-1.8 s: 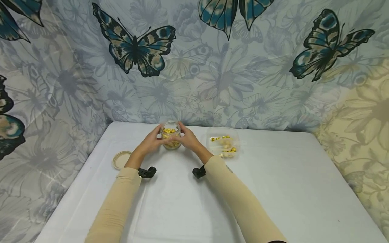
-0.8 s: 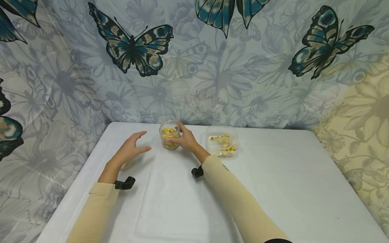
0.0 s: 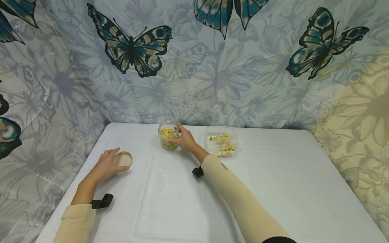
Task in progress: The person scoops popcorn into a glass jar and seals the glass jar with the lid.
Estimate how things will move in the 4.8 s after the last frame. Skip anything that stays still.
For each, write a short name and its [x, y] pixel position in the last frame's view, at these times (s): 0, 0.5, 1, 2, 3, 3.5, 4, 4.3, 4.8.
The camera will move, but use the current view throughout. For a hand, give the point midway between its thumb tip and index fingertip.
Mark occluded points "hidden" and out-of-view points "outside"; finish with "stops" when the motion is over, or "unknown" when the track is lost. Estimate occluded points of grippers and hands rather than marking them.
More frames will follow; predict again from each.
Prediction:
round beige jar lid: [123, 160] [122, 161] [122, 161] [125, 158] [137, 143] [144, 138] [148, 134] [149, 133] [149, 131]
left hand: [129, 158] [126, 163] [125, 163] [128, 159] [141, 144] [148, 139] [151, 134] [152, 133] [153, 131]

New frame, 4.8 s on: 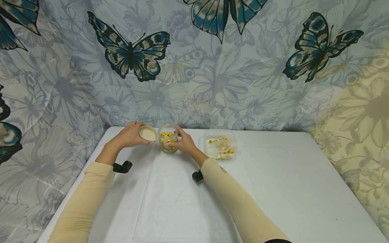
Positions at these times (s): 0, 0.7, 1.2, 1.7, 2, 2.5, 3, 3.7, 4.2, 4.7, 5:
round beige jar lid: [148, 134] [160, 125] [168, 128] stops
left hand: [152, 134] [166, 125] [175, 128] [175, 129] [175, 131] [176, 128] [177, 129] [175, 128] [173, 131] stops

